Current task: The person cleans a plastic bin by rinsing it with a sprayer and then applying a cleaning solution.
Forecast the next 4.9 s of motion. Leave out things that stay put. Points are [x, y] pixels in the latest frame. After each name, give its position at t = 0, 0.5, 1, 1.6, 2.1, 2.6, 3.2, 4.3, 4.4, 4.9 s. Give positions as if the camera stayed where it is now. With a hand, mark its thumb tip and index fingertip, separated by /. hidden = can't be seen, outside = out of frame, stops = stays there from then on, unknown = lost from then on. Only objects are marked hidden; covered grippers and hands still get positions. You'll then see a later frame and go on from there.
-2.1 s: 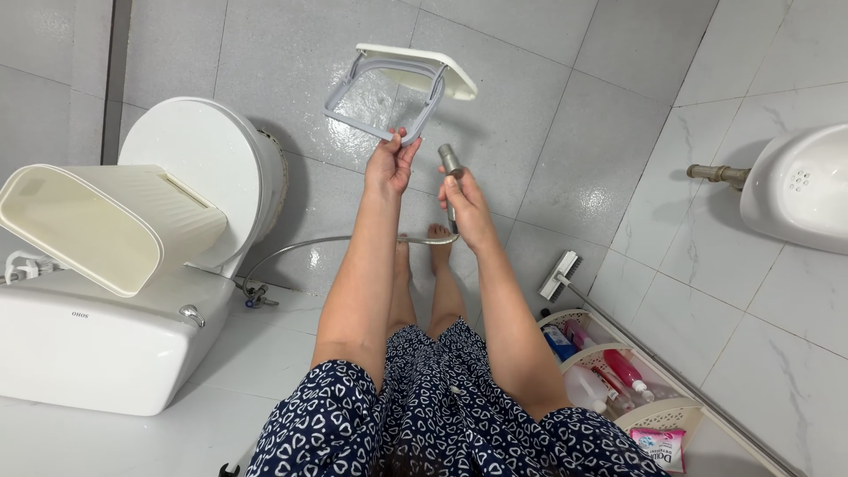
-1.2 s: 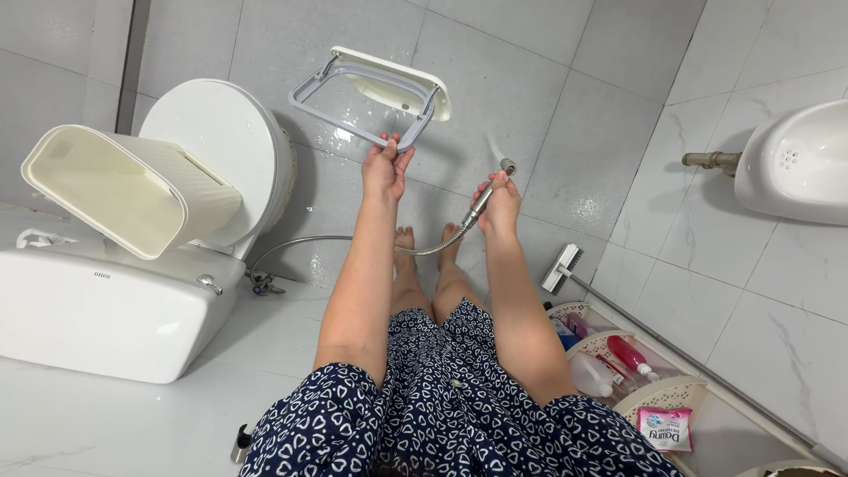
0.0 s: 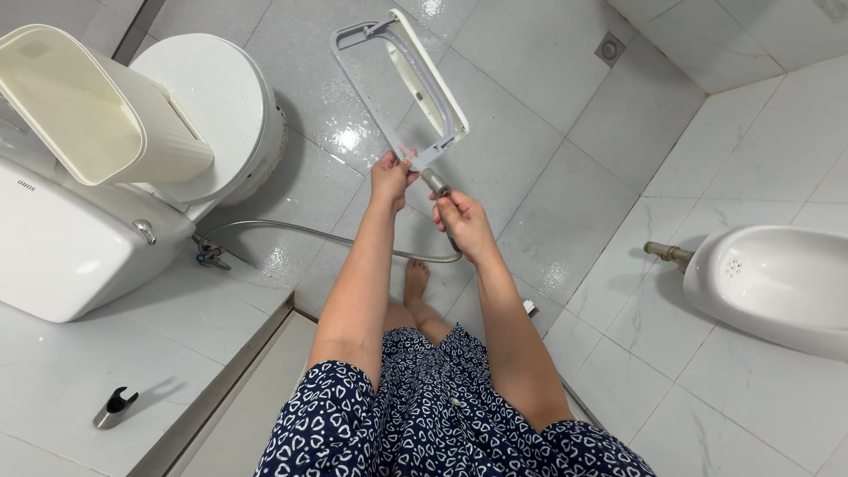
cream bin lid with grey frame: [401, 86] [436, 93] [440, 117] [435, 122] [434, 126] [433, 128] [431, 115] [450, 125] [454, 127] [456, 131]
metal bidet sprayer with hose: [440, 193] [452, 170] [461, 162] [466, 164] [470, 164] [463, 164] [479, 168] [489, 167] [493, 175] [500, 185]
left hand: [408, 158]/[411, 149] [420, 176]/[422, 163] [411, 192]/[413, 179] [408, 194]/[411, 181] [407, 197]/[410, 184] [407, 197]/[409, 184] [412, 185]/[413, 172] [428, 162]/[438, 165] [435, 169]/[442, 171] [458, 186]/[461, 182]
right hand: [440, 197]/[429, 200] [450, 180]/[439, 174] [457, 173]/[445, 166] [463, 170]/[452, 166] [466, 169]/[455, 167] [460, 170]/[449, 168] [475, 173]/[463, 171] [485, 168]/[477, 163] [470, 172]/[481, 168] [479, 182]/[493, 177]

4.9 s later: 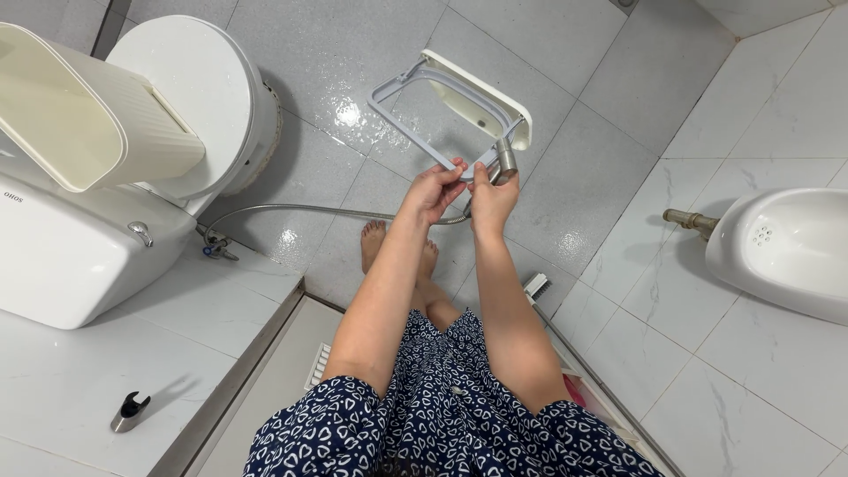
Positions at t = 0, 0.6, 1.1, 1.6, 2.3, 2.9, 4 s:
cream bin lid with grey frame: [452, 109] [449, 124] [454, 122] [434, 100] [421, 103] [415, 101] [415, 95]
metal bidet sprayer with hose: [502, 167] [525, 176] [535, 177] [512, 173] [473, 164] [463, 163] [465, 154]
left hand: [458, 168]/[461, 163] [364, 124]/[371, 134] [375, 142]/[374, 143] [369, 137]/[370, 131] [387, 148]/[378, 134] [389, 144]/[379, 132] [391, 139]/[383, 129]
right hand: [478, 164]/[494, 158] [502, 174]/[513, 161] [520, 165]/[521, 168] [512, 161]/[503, 168] [468, 165]/[460, 166] [457, 167]/[451, 168] [458, 157]/[451, 157]

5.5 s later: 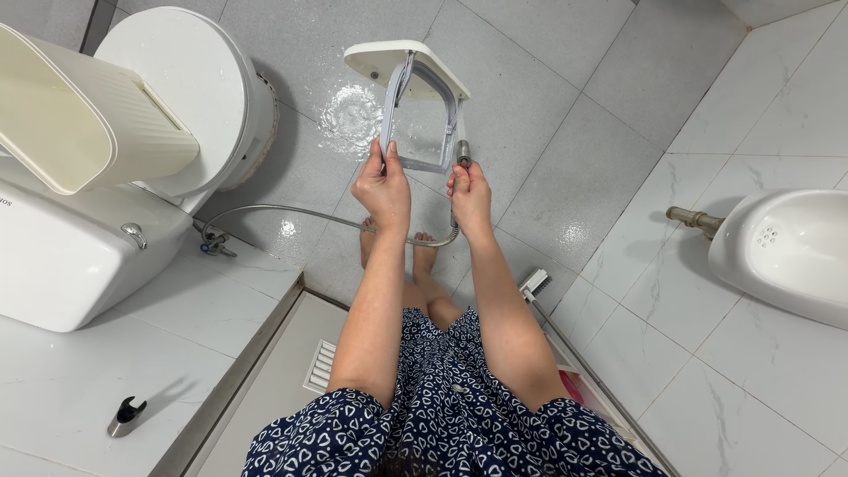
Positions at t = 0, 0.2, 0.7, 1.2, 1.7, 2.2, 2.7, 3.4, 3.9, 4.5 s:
cream bin lid with grey frame: [415, 99] [415, 98] [412, 96] [403, 98] [431, 105] [412, 85] [407, 94] [409, 94] [396, 94] [401, 88]
metal bidet sprayer with hose: [462, 162] [463, 161] [462, 161] [463, 164] [439, 166] [428, 165] [424, 163] [424, 160] [440, 160] [433, 161]
left hand: [392, 146]/[382, 135] [392, 146]/[381, 135] [384, 143]/[375, 134] [369, 145]/[363, 138] [371, 146]/[373, 141] [398, 147]/[387, 135] [396, 152]/[385, 139] [395, 152]/[385, 141] [382, 145]/[373, 133] [380, 137]/[371, 124]
right hand: [456, 165]/[448, 167] [456, 165]/[448, 167] [456, 164]/[449, 166] [457, 169]/[450, 172] [440, 172]/[427, 173] [424, 172]/[417, 174] [418, 169]/[412, 171] [420, 167]/[415, 169] [436, 165]/[427, 176] [431, 166]/[421, 176]

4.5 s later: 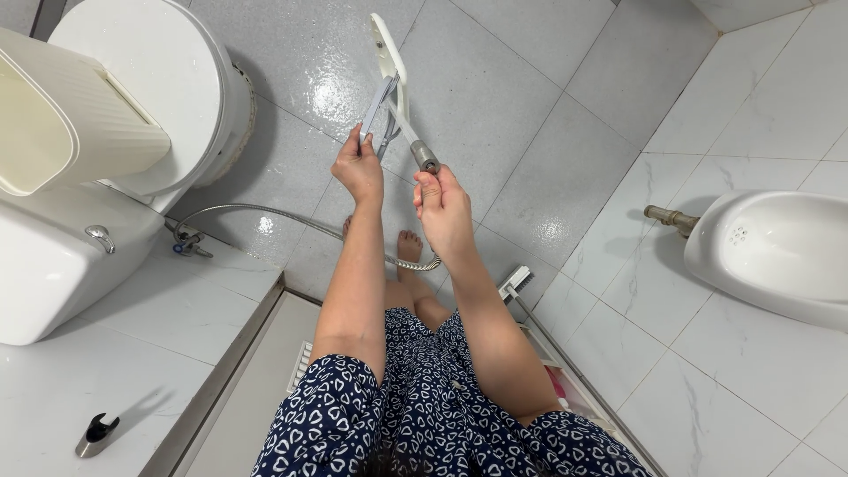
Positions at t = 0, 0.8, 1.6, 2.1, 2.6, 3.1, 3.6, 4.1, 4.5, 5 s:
cream bin lid with grey frame: [390, 87] [390, 86] [392, 89] [393, 87] [389, 86] [389, 92] [395, 96] [412, 107] [423, 115] [397, 101]
metal bidet sprayer with hose: [427, 166] [430, 162] [436, 159] [437, 157] [444, 157] [453, 155] [442, 160] [430, 162] [426, 164] [448, 159]
left hand: [367, 138]/[358, 124] [370, 138]/[362, 126] [371, 142]/[364, 130] [372, 143]/[368, 129] [370, 139]/[370, 123] [368, 140]/[372, 124] [372, 141]/[373, 126] [374, 136]/[366, 129] [369, 140]/[362, 134] [382, 147]/[374, 139]
right hand: [425, 171]/[414, 181] [425, 167]/[415, 178] [430, 166]/[420, 175] [433, 160]/[423, 173] [439, 161]/[426, 170] [448, 160]/[435, 168] [438, 166]/[427, 174] [425, 167]/[416, 177] [422, 170]/[415, 179] [443, 165]/[432, 175]

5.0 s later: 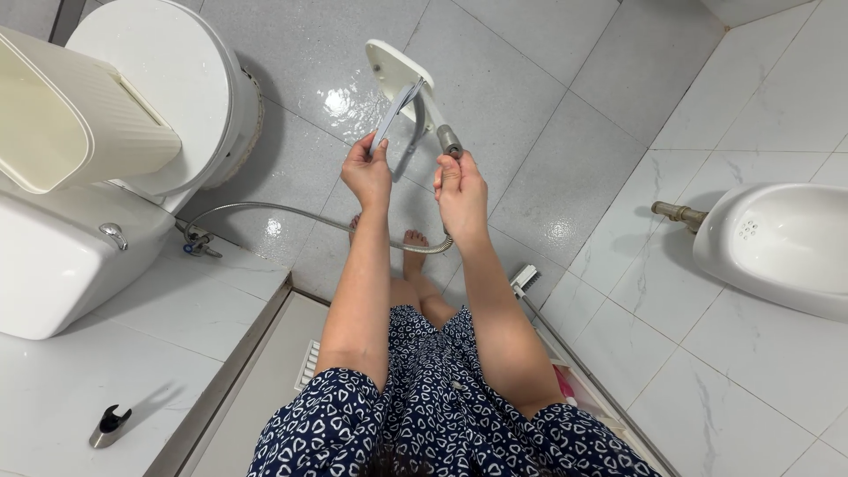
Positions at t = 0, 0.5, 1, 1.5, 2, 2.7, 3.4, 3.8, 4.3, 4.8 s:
cream bin lid with grey frame: [400, 97] [420, 90] [436, 118] [385, 103] [377, 95] [358, 79] [352, 78] [350, 76] [348, 74] [342, 72]
metal bidet sprayer with hose: [450, 151] [455, 149] [462, 146] [461, 155] [468, 159] [418, 154] [437, 142] [442, 138] stops
left hand: [386, 143]/[378, 135] [403, 143]/[395, 135] [432, 167]/[432, 150] [390, 138]/[340, 129] [394, 139]/[394, 134] [372, 116]/[373, 112] [373, 124]/[372, 120] [372, 123]/[371, 118] [370, 118]/[368, 113] [368, 115]/[364, 112]
right hand: [446, 156]/[435, 167] [437, 150]/[440, 137] [438, 142]/[442, 150] [446, 145]/[443, 146] [454, 146]/[450, 147] [408, 159]/[407, 149] [431, 143]/[424, 142] [438, 137]/[427, 136] [436, 130]/[425, 133] [441, 128]/[429, 135]

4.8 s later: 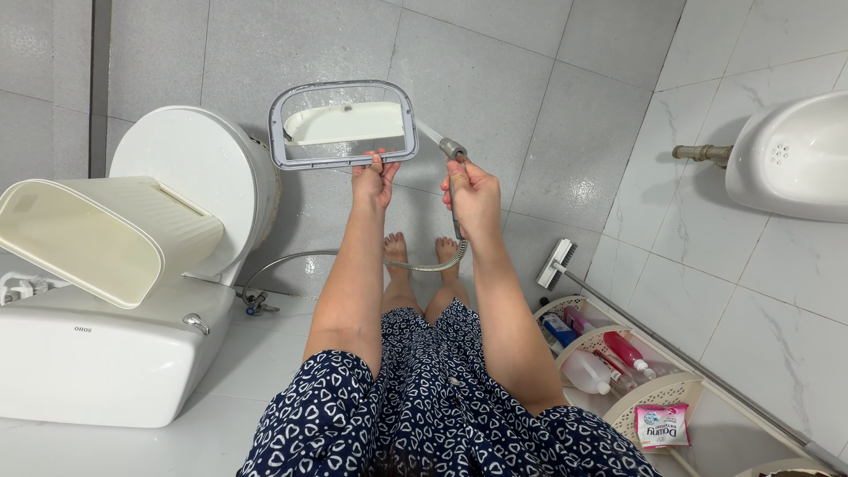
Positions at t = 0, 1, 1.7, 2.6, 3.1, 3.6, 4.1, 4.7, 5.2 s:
cream bin lid with grey frame: [343, 125] [355, 127] [344, 126] [375, 123] [376, 130] [382, 136] stops
metal bidet sprayer with hose: [454, 163] [458, 161] [455, 165] [438, 161] [405, 165] [428, 155] [432, 153] [431, 153] [445, 149]
left hand: [377, 156]/[372, 153] [382, 160]/[381, 157] [375, 157]/[372, 154] [395, 170]/[393, 165] [391, 185]/[389, 181] [388, 192]/[388, 187] stops
right hand: [451, 161]/[442, 170] [456, 159]/[444, 165] [453, 163]/[442, 174] [435, 163]/[426, 166] [403, 172]/[393, 178] [426, 156]/[414, 153] [431, 152]/[418, 152] [430, 154]/[418, 151] [445, 149]/[432, 146]

